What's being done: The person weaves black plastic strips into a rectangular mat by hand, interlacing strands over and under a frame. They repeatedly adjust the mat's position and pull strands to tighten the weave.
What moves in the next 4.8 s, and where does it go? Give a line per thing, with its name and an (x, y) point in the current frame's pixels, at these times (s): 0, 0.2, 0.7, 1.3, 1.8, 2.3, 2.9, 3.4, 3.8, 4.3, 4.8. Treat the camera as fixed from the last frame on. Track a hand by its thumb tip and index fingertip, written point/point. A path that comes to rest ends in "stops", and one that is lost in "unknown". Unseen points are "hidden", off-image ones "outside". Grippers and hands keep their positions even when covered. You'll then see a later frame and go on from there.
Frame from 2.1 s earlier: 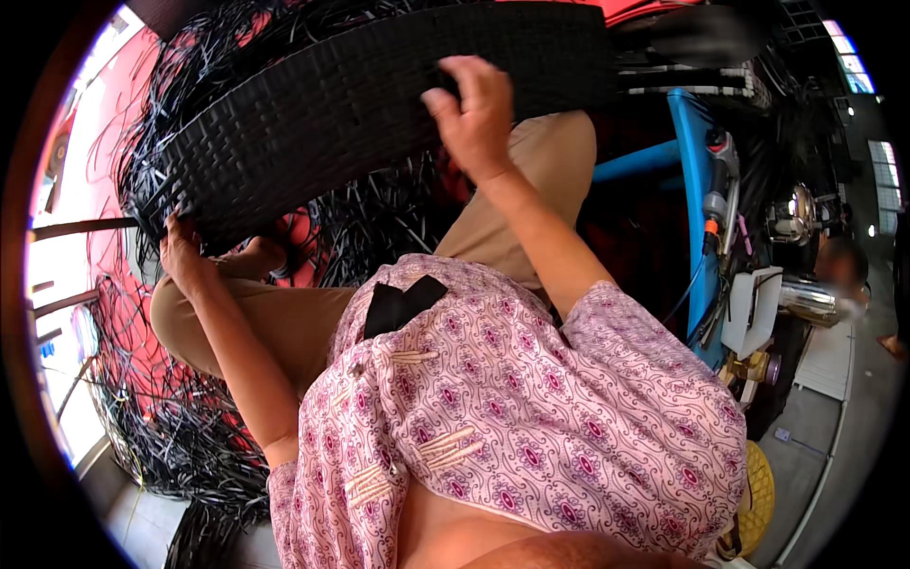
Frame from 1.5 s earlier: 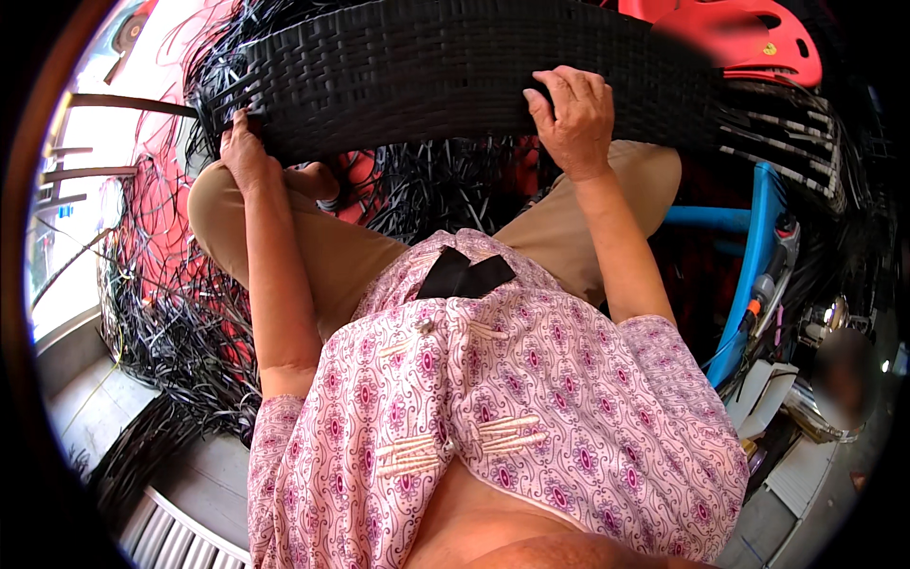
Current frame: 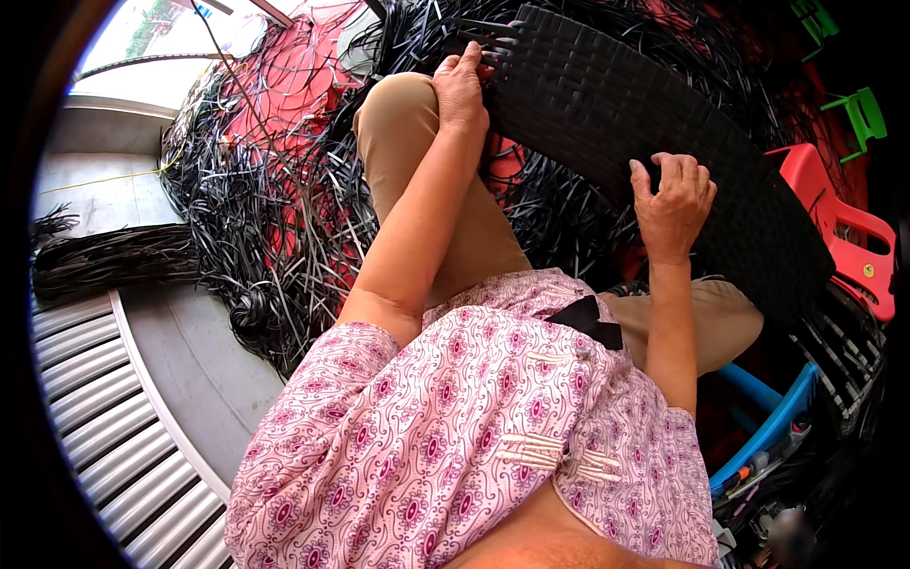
black woven mat: (661, 142) (660, 139) (662, 139) (662, 138) (662, 138) (661, 138) (650, 124) (660, 133) (678, 156) (700, 138) (667, 151)
left hand: (474, 42)/(475, 57) (473, 38)/(476, 55) (459, 35)/(474, 55) (472, 49)/(473, 55) (472, 60)/(465, 73) (472, 64)/(468, 72) (461, 54)/(468, 39) (457, 66)/(437, 51) (574, 174)/(595, 115) (555, 105)/(594, 65) (465, 41)/(515, 9)
right hand: (638, 162)/(657, 159) (638, 158)/(657, 156) (610, 144)/(624, 137) (608, 134)/(620, 127) (610, 133)/(621, 134) (578, 129)/(590, 107) (584, 129)/(591, 107) (576, 154)/(592, 120) (661, 229)/(700, 187) (694, 201)/(732, 173) (585, 144)/(641, 115)

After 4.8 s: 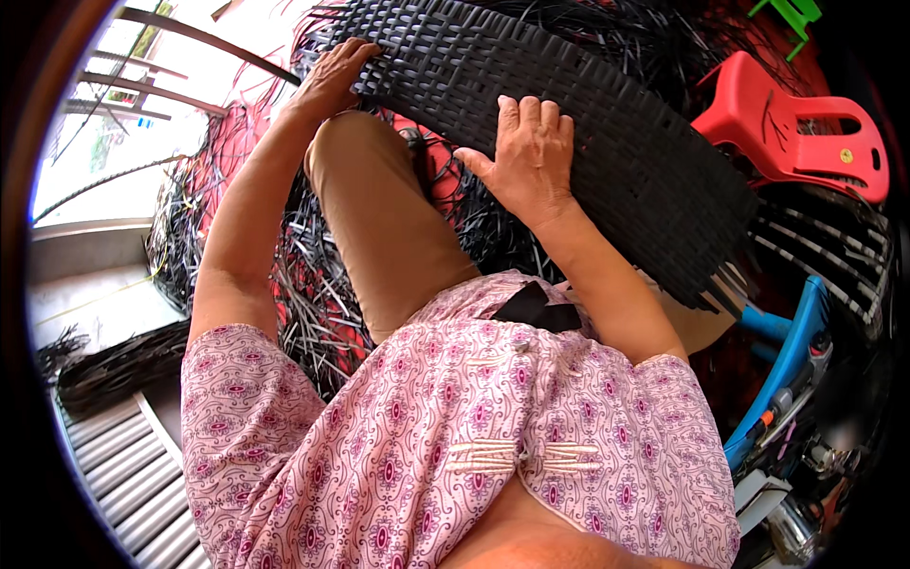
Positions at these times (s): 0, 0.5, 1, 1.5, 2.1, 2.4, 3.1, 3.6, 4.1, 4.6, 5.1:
black woven mat: (562, 121) (541, 144) (550, 133) (591, 147) (591, 161) (590, 158) (579, 153) (545, 131) (544, 119) (600, 158) (591, 148)
left hand: (351, 95)/(380, 50) (408, 91)/(442, 74) (553, 173)/(566, 144) (570, 196)/(589, 172) (621, 265)/(650, 213) (609, 273)/(655, 218) (633, 279)/(658, 218) (630, 274)/(658, 222) (617, 229)/(618, 175) (599, 191)/(592, 166) (619, 226)/(631, 195)
right hand: (465, 151)/(509, 100) (567, 218)/(589, 181) (569, 225)/(592, 190) (601, 220)/(632, 193) (674, 271)/(703, 264) (665, 270)/(700, 265) (699, 245)/(698, 243) (711, 226)/(708, 241) (692, 236)/(700, 229) (672, 230)/(673, 234) (710, 334)/(715, 326)

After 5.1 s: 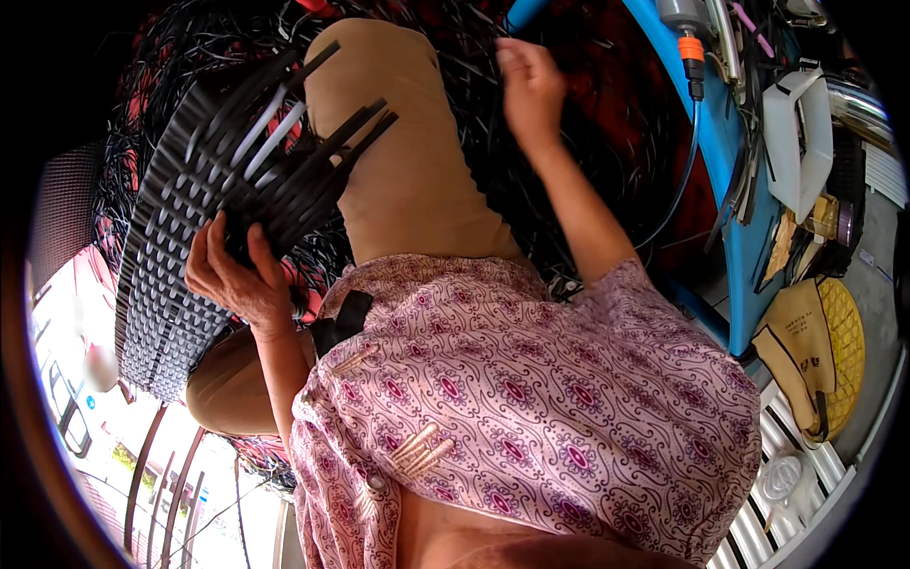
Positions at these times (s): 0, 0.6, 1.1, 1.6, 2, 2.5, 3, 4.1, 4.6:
black woven mat: (192, 228) (176, 249) (177, 249) (179, 251) (182, 254) (196, 242) (195, 254) stops
black plastic strip: hidden hidden hidden hidden hidden (547, 28) (324, 227) (220, 149) (235, 219)
left hand: (252, 223)/(217, 213) (255, 247)/(207, 233) (239, 242)/(203, 234) (233, 252)/(200, 244) (233, 248)/(200, 240) (250, 247)/(217, 217) (189, 230)/(208, 216) (293, 216)/(309, 186) (179, 230)/(178, 208)
right hand: (509, 53)/(503, 42) (563, 109)/(561, 102) (577, 118)/(582, 120) (555, 76)/(557, 68) (572, 100)/(578, 100) (532, 43)/(525, 45) (426, 222)/(434, 213) (220, 153)/(230, 169) (259, 223)/(275, 232)

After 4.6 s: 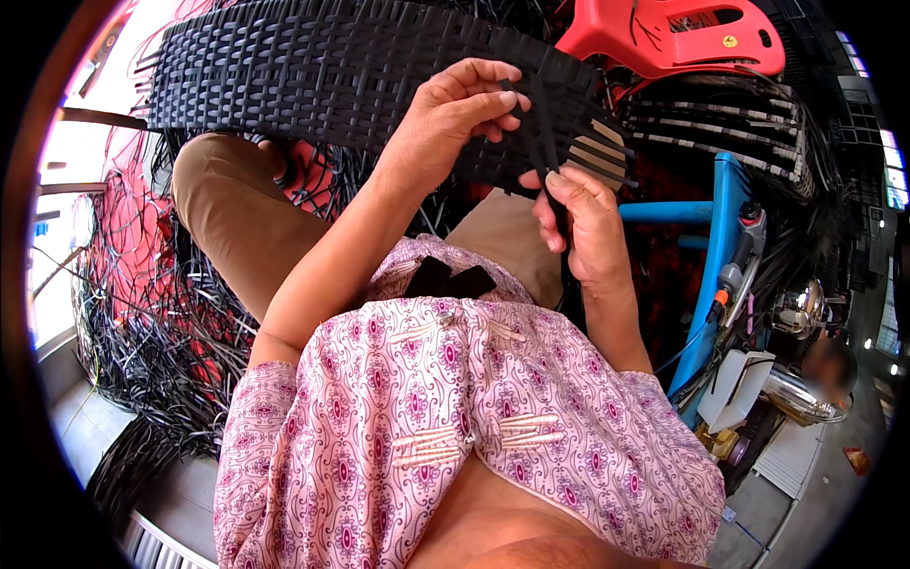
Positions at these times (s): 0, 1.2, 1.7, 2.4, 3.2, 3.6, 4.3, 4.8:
black woven mat: (367, 78) (367, 78) (367, 78) (388, 95) (390, 93) (386, 85) (349, 70) (325, 66)
black plastic strip: (543, 149) (530, 189) (541, 194) (577, 148) (565, 157) (558, 149) (552, 144) (516, 132)
left hand: (507, 88)/(518, 81) (519, 167)/(516, 170) (536, 189)/(534, 193) (545, 167)/(562, 145) (534, 158)/(548, 141) (541, 167)/(541, 135) (543, 163)/(534, 143) (503, 130)/(482, 132)
right hand: (555, 174)/(526, 183) (530, 205)/(528, 194) (545, 202)/(538, 194) (593, 158)/(593, 153) (576, 165)/(571, 168) (573, 152)/(568, 159) (576, 151)/(574, 149) (532, 134)/(528, 133)

